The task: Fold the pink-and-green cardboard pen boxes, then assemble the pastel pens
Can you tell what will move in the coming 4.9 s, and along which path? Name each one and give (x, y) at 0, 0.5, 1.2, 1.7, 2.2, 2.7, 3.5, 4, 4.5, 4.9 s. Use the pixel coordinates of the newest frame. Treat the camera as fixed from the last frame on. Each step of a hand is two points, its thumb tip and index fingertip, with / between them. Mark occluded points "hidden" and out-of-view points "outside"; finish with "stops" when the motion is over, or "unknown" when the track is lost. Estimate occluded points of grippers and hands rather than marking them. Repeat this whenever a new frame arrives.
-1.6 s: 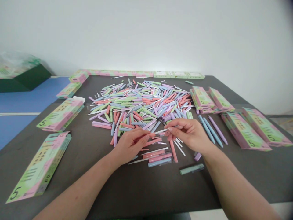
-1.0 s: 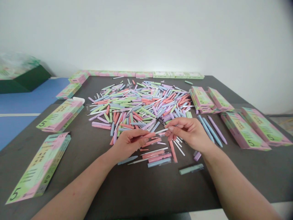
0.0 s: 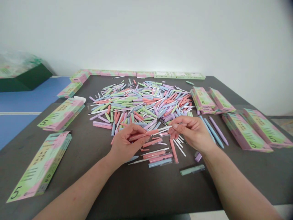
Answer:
pink pen barrel: (144, 135) (145, 136) (145, 136) (145, 135) (144, 133) (143, 132) (147, 142) (146, 141) (137, 133) (137, 134)
white pen refill: (165, 128) (166, 129) (167, 128) (166, 128) (166, 128) (165, 128) (159, 136) (158, 135) (146, 123) (146, 123)
left hand: (147, 138)/(145, 135) (148, 139)/(143, 136) (148, 139)/(143, 136) (148, 138)/(145, 132) (146, 135)/(145, 132) (146, 135)/(146, 132) (153, 144)/(159, 137) (154, 143)/(156, 142) (146, 130)/(148, 131) (146, 130)/(149, 130)
right hand: (173, 126)/(170, 126) (175, 126)/(173, 124) (175, 125)/(173, 124) (173, 125)/(172, 125) (175, 124)/(173, 124) (173, 126)/(170, 124) (164, 133)/(162, 134) (164, 132)/(164, 132) (158, 152)/(156, 156) (156, 152)/(158, 155)

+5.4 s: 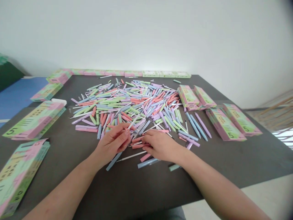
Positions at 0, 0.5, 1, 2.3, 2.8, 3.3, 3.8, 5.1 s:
pink pen barrel: (125, 133) (119, 131) (119, 129) (108, 124) (99, 121) (101, 121) (116, 131) (127, 143)
white pen refill: (133, 122) (126, 118) (127, 118) (113, 111) (102, 108) (105, 108) (125, 121) (141, 136)
pink tapered pen grip section: hidden hidden hidden hidden hidden (126, 117) (147, 121) (168, 119)
left hand: (130, 131)/(133, 131) (125, 127)/(129, 127) (125, 127)/(130, 128) (112, 123)/(118, 119) (104, 118)/(110, 115) (107, 118)/(112, 114) (120, 131)/(128, 129) (135, 143)/(140, 143)
right hand: (144, 147)/(144, 147) (158, 125)/(155, 125) (160, 114)/(154, 113) (152, 121)/(152, 121) (142, 123)/(140, 123) (124, 115)/(128, 118) (150, 121)/(147, 120) (166, 121)/(165, 119)

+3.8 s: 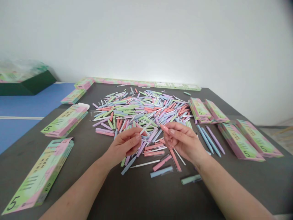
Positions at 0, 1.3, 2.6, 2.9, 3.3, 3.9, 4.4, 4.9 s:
pink pen barrel: (136, 137) (145, 149) (148, 151) (149, 151) (148, 149) (148, 147) (146, 145) (146, 145)
white pen refill: (145, 128) (157, 144) (156, 148) (156, 147) (155, 146) (155, 145) (156, 140) (155, 139)
pink tapered pen grip section: (167, 131) (186, 131) (167, 145) (166, 146) (166, 145) (167, 141) (171, 132) (178, 132)
left hand: (140, 137)/(147, 136) (153, 150)/(156, 151) (153, 154)/(151, 158) (152, 153)/(153, 154) (151, 152)/(153, 150) (151, 149)/(153, 146) (151, 146)/(154, 145) (151, 145)/(153, 144)
right hand: (170, 131)/(166, 130) (185, 132)/(182, 131) (164, 149)/(161, 146) (162, 149)/(161, 147) (163, 149)/(161, 144) (162, 145)/(163, 143) (171, 131)/(169, 132) (179, 127)/(176, 131)

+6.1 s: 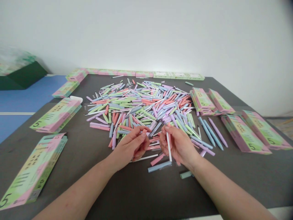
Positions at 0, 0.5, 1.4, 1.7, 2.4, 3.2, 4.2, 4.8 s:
pink pen barrel: (143, 132) (139, 137) (157, 138) (160, 136) (167, 130) (161, 147) (162, 149) (159, 151)
white pen refill: (169, 147) (162, 164) (182, 141) (185, 136) (193, 125) (178, 131) (181, 138) (177, 141)
pink tapered pen grip section: (168, 128) (154, 141) (171, 130) (174, 126) (182, 117) (173, 127) (175, 136) (171, 140)
left hand: (148, 133)/(152, 134) (137, 127)/(137, 124) (146, 132)/(159, 140) (146, 131)/(160, 141) (156, 144)/(160, 142) (149, 137)/(150, 134) (149, 140)/(153, 140) (150, 139)/(153, 140)
right hand: (164, 127)/(166, 136) (145, 143)/(150, 151) (165, 134)/(163, 131) unknown

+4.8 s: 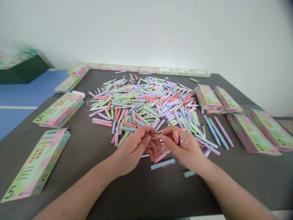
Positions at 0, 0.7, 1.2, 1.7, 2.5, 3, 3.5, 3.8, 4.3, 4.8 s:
pink pen barrel: (163, 149) (161, 150) (159, 151) (153, 154) (155, 156) (158, 146) (169, 129) (164, 130) (162, 131) (161, 135)
white pen refill: (182, 139) (182, 138) (179, 140) (169, 145) (174, 135) (181, 132) (194, 126) (191, 128) (189, 129) (187, 130)
pink tapered pen grip section: (176, 137) (176, 137) (174, 138) (165, 143) (169, 132) (177, 128) (192, 121) (189, 124) (187, 125) (185, 126)
left hand: (154, 136)/(158, 138) (153, 137)/(158, 137) (154, 137)/(156, 141) (141, 131)/(156, 128) (153, 138)/(159, 135) (147, 132)/(150, 131) (146, 134)/(151, 131) (147, 135)/(149, 133) (150, 137)/(149, 135) (154, 144)/(147, 140)
right hand: (162, 138)/(159, 140) (162, 137)/(160, 141) (161, 138)/(158, 141) (153, 143)/(150, 144) (157, 134)/(155, 139) (167, 128)/(163, 135) (179, 119)/(176, 126) (176, 121)/(170, 127) (173, 124)/(169, 128) (171, 126)/(169, 131)

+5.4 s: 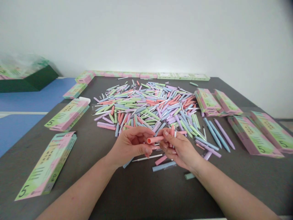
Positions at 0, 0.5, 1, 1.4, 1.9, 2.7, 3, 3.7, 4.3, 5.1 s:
pink pen barrel: (157, 139) (147, 133) (156, 144) (163, 153) (160, 152) (162, 152) (160, 151) (155, 144) stops
white pen refill: (175, 134) (173, 136) (175, 143) (174, 142) (182, 140) (177, 138) (175, 139) (166, 138) (167, 139) hidden
pink tapered pen grip section: (172, 131) (170, 136) (177, 133) (177, 132) (196, 126) (173, 133) (171, 133) (194, 124) (196, 124) (175, 134)
left hand: (154, 152)/(154, 136) (149, 136)/(152, 137) (161, 145)/(162, 151) (167, 155)/(168, 163) (165, 154)/(166, 160) (167, 152)/(164, 161) (167, 150)/(165, 159) (159, 146)/(167, 141) (160, 146)/(167, 141) (160, 146)/(164, 142)
right hand: (164, 132)/(163, 139) (163, 131)/(160, 139) (175, 120)/(177, 133) (180, 118)/(175, 132) (191, 118)/(186, 131) (167, 130)/(162, 141) (166, 137)/(165, 141) (197, 115)/(190, 129) (194, 122)/(187, 127) (169, 137)/(169, 133)

